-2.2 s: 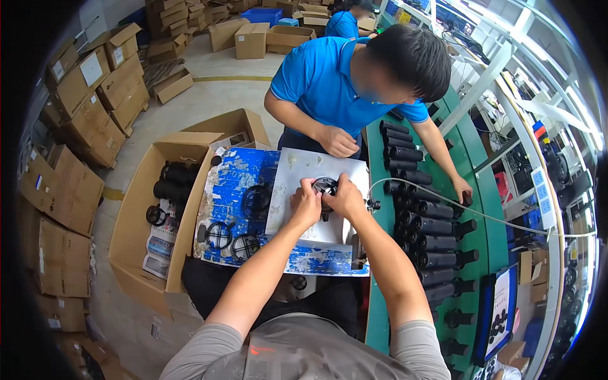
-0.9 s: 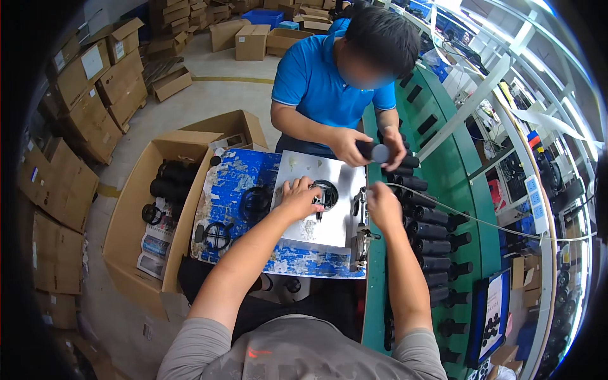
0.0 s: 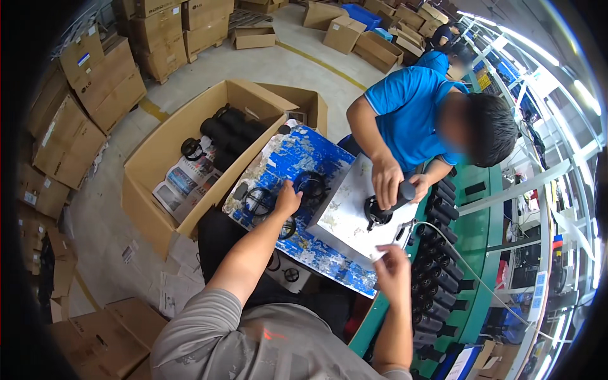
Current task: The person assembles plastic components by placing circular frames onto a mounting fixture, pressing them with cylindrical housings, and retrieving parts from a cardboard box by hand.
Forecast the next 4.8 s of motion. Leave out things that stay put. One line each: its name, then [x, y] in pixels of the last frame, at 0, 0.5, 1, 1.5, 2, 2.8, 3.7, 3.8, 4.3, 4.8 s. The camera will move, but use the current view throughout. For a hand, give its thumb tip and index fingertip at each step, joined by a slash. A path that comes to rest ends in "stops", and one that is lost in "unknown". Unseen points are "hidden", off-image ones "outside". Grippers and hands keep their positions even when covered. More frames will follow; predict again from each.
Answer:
black plastic ring frame with crossbars: [306, 190] [284, 248] [317, 265] [320, 273] [330, 272] [375, 211] [377, 211] [381, 213] [377, 211] [383, 215]
left hand: [299, 190]/[292, 184] [291, 240]/[292, 230] [318, 271]/[319, 251] [317, 275]/[320, 257] [324, 273]/[329, 254] [370, 212]/[374, 196] [369, 223]/[381, 199] [373, 224]/[386, 200] [370, 225]/[368, 215] [361, 202]/[359, 196]
right hand: [373, 261]/[379, 252] [318, 268]/[323, 256] [329, 274]/[331, 263] [324, 283]/[335, 268] [330, 280]/[347, 266] [376, 217]/[393, 209] [418, 245]/[422, 237] [399, 272]/[402, 264] [387, 211]/[394, 206] [391, 216]/[400, 212]

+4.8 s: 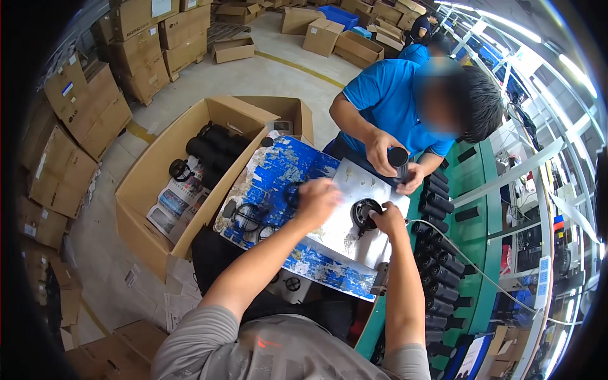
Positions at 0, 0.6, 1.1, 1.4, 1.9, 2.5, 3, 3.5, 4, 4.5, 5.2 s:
black plastic ring frame with crossbars: [295, 195] [274, 209] [299, 315] [306, 293] [310, 289] [342, 257] [361, 210] [361, 210] [364, 214] [359, 211] [363, 215]
metal clamp lever with black handle: [383, 270] [383, 270] [383, 270] [383, 270] [383, 270] [383, 270] [386, 268] [389, 267] [392, 265] stops
left hand: [340, 205]/[337, 199] [270, 216]/[273, 213] [273, 311]/[283, 314] [298, 298]/[299, 285] [304, 294]/[302, 276] [331, 257]/[330, 239] [352, 213]/[353, 196] [354, 223]/[361, 198] [352, 224]/[361, 203] [352, 229]/[352, 220] [234, 218]/[226, 217]
right hand: [374, 214]/[384, 207] [312, 297]/[310, 292] [298, 304]/[287, 296] [313, 291]/[308, 286] [311, 295]/[320, 282] [341, 265]/[355, 252] [359, 217]/[374, 205] [365, 216]/[374, 207] [394, 272]/[396, 265] [363, 209]/[371, 202] [330, 286]/[330, 279]

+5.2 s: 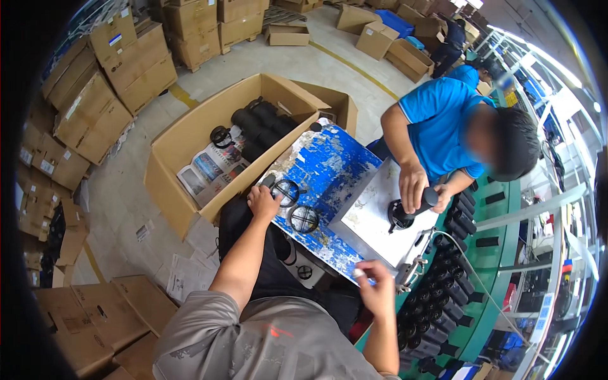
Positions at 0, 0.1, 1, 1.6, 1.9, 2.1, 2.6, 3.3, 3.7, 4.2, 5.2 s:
black plastic ring frame with crossbars: [284, 193] [285, 192] [327, 282] [356, 256] [396, 213] [396, 208] [398, 210] [403, 216] [396, 211] stops
black plastic ring frame with crossbars: [304, 219] [304, 219] [304, 219] [304, 219] [304, 219] [304, 219] [304, 219] [304, 219] hidden hidden [310, 255]
left hand: [274, 192]/[266, 189] [277, 194]/[268, 192] [323, 285]/[326, 271] [347, 258]/[350, 240] [389, 215]/[393, 202] [390, 208]/[394, 195] [393, 211]/[397, 198] [393, 227]/[404, 206] [386, 222]/[389, 213] [387, 223]/[388, 216] [302, 263]/[303, 242]
right hand: [357, 274]/[360, 267] [337, 281]/[340, 274] [326, 288]/[332, 283] [355, 265]/[376, 258] [394, 221]/[410, 215] [395, 217]/[409, 212] [397, 217]/[412, 213] [421, 269]/[422, 261] [416, 220]/[423, 213] [408, 210]/[415, 211] [304, 270]/[305, 263]

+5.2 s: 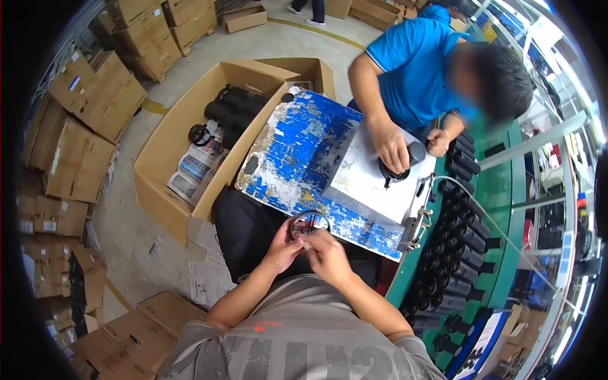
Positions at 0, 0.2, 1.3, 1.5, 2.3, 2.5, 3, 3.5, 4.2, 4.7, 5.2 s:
black plastic ring frame with crossbars: [310, 229] [323, 229] [334, 243] [345, 240] [395, 164] [395, 166] stops
left hand: [302, 239]/[300, 217] [320, 232]/[317, 211] [327, 245]/[323, 227] [339, 241]/[336, 222] [384, 165]/[387, 150] [386, 165]/[389, 147] [384, 178]/[395, 153] [387, 177]/[396, 158] [388, 177]/[391, 153] [387, 177]/[385, 164] [389, 178]/[391, 159]
right hand: [305, 246]/[305, 239] [343, 234]/[347, 227] [333, 248]/[335, 242] [344, 248]/[352, 240] [393, 171]/[408, 162] [395, 173]/[409, 164] [403, 171]/[412, 163] [435, 223]/[437, 215] [399, 159]/[397, 159] [397, 159]/[395, 159] [409, 160]/[408, 158]

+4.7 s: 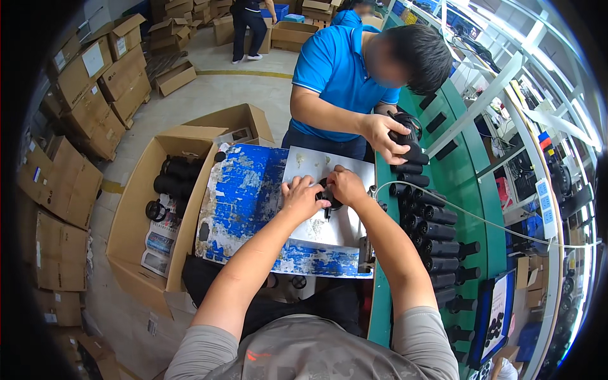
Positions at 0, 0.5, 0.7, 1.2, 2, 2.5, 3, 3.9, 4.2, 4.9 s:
left hand: [327, 206]/[321, 194] [328, 207]/[325, 188] [322, 205]/[321, 182] [314, 212]/[314, 181] [314, 218]/[312, 182] [316, 214]/[310, 179] [316, 215]/[313, 180] [325, 214]/[323, 175] [326, 214]/[327, 183] [323, 213]/[322, 203]
right hand: [332, 185]/[331, 185] [344, 181]/[343, 180] [373, 184]/[372, 182] [354, 192]/[351, 186] [386, 244]/[388, 235] [388, 239]/[387, 228] [392, 212]/[392, 205] [400, 216]/[397, 207] [395, 244]/[389, 233] [334, 187]/[337, 178]

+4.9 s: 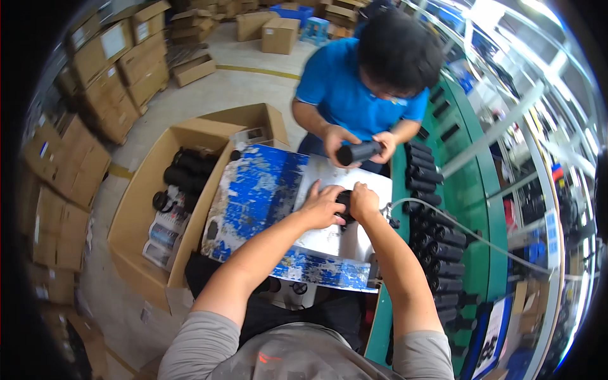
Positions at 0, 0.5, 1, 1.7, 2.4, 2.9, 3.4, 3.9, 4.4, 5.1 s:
stack of black plastic ring frames: hidden hidden [205, 204] [245, 187] [270, 211] stops
stack of black plastic ring frames: hidden hidden [173, 192] [173, 192] [173, 192] [200, 202] [202, 201] [203, 208] [226, 212] [225, 216]
left hand: [341, 225]/[341, 215] [184, 230]/[186, 232] [203, 209]/[196, 197] [255, 203]/[257, 186] [202, 187]/[192, 185] [218, 211]/[208, 206] [221, 215]/[219, 210] [210, 223]/[206, 218] [234, 232]/[232, 221] [251, 242]/[248, 237]
right hand: [354, 200]/[358, 192] [249, 257]/[249, 250] [240, 244]/[242, 240] [238, 244]/[240, 238] [240, 244]/[243, 239] [243, 244]/[243, 239] [241, 242]/[243, 238] [239, 242]/[240, 237] [246, 254]/[246, 243] [261, 249]/[262, 238]

